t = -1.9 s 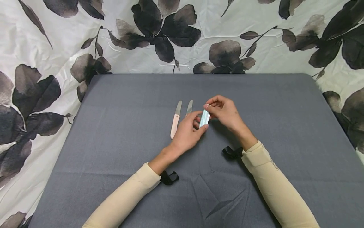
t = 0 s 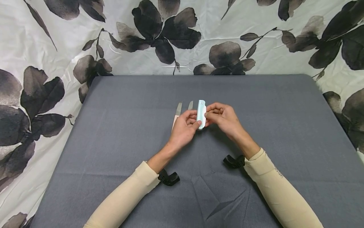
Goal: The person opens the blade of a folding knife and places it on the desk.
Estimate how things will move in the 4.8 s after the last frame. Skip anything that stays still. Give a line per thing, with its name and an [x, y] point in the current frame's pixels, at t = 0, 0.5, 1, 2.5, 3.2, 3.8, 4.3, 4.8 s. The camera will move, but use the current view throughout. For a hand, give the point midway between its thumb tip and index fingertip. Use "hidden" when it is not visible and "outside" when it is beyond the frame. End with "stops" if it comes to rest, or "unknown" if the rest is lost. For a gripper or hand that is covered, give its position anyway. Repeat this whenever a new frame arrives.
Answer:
light blue folding knife: [201, 111] [200, 112] [200, 113] [199, 114] [198, 117] stops
right hand: [209, 114] [209, 114] [208, 117] [211, 115] [212, 117] [216, 114] [217, 110] [218, 110]

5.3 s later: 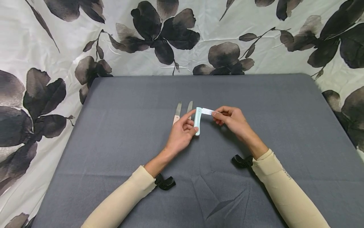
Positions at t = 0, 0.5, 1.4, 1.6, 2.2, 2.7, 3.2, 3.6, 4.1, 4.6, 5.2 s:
light blue folding knife: [198, 116] [199, 117] [202, 119] [202, 120] [203, 119] [204, 120] [204, 119] [205, 119] [204, 122] [205, 123] [207, 121]
left hand: [201, 119] [202, 121] [206, 123] [206, 124] [207, 125] [208, 125] [208, 125] [209, 124] [208, 128] [208, 129] [211, 127]
right hand: [216, 115] [217, 114] [220, 108] [219, 108] [219, 106] [218, 104] [223, 102] [224, 102] [222, 104] stops

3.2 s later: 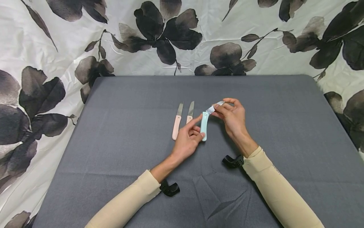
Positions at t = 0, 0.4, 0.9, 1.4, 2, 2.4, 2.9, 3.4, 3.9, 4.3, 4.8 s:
light blue folding knife: [205, 119] [206, 118] [205, 122] [205, 122] [208, 121] [209, 121] [211, 124] [213, 123] [213, 120] [212, 122] [210, 123]
left hand: [208, 124] [209, 124] [208, 128] [208, 128] [211, 127] [212, 128] [213, 130] [215, 129] [217, 133] stops

